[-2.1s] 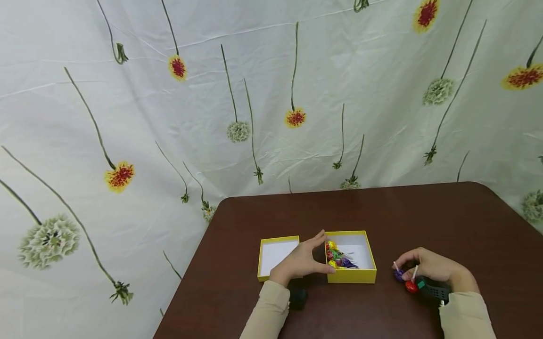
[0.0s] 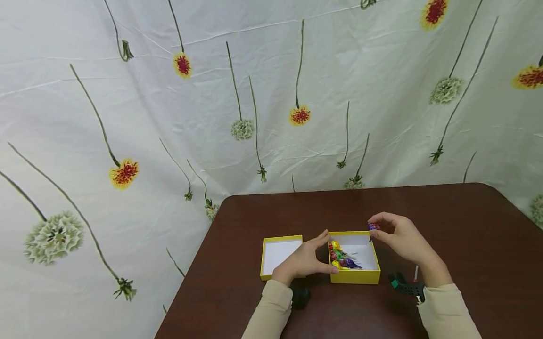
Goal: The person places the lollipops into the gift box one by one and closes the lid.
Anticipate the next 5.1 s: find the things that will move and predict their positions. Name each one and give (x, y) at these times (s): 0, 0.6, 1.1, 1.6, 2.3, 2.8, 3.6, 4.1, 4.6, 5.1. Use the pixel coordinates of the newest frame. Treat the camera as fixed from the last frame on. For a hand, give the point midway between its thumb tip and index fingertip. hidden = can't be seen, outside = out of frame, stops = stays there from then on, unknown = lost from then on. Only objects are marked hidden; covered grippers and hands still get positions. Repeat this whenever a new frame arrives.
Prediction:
purple lollipop: (373, 228) (354, 237) (347, 245) (343, 254) (345, 257) hidden hidden hidden hidden hidden
red lollipop: (416, 282) (416, 282) (416, 282) (416, 282) (416, 282) (416, 282) (416, 282) (416, 282) (406, 275) (405, 272)
right hand: (358, 228) (340, 237) (333, 245) (329, 255) (336, 247) (375, 227) (400, 254) (397, 275) (396, 277) (392, 273)

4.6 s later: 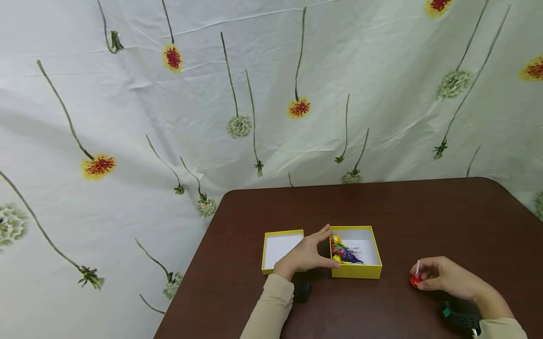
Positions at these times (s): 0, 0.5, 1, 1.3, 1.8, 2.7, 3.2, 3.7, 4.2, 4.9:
red lollipop: (416, 280) (414, 276) (412, 265) (407, 255) (400, 244) (384, 230) (368, 228) (356, 229) (346, 238) (341, 244)
right hand: (404, 282) (400, 278) (395, 264) (389, 254) (384, 245) (368, 229) (354, 227) (342, 229) (334, 238) (329, 244)

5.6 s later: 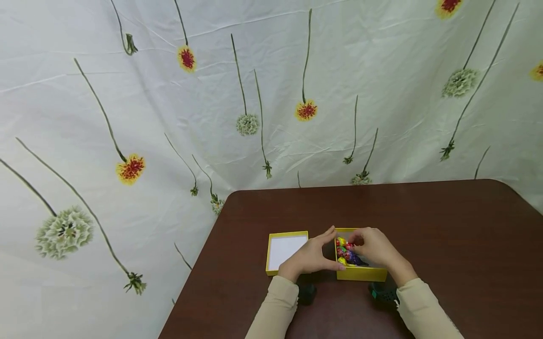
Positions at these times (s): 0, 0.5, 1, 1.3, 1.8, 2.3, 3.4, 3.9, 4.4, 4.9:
yellow box lid: (287, 252) (287, 252) (287, 252) (287, 252) (287, 252) (288, 254) (290, 252) (290, 238) (313, 208) (353, 210)
left hand: (331, 246) (332, 247) (332, 247) (330, 244) (294, 232) (272, 243) (268, 252) (268, 233) (286, 202) (318, 219)
right hand: (339, 247) (340, 248) (340, 245) (334, 238) (304, 243) (289, 253) (293, 259) (293, 245) (320, 207) (366, 198)

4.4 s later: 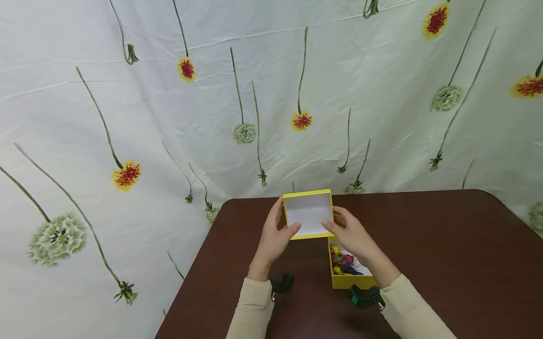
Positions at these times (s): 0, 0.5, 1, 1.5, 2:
yellow box lid: (308, 215) (347, 217) (352, 227) (355, 247) hidden
left hand: (281, 209) (313, 225) (322, 232) (327, 255) unknown
right hand: (315, 214) (359, 206) (365, 226) (363, 250) unknown

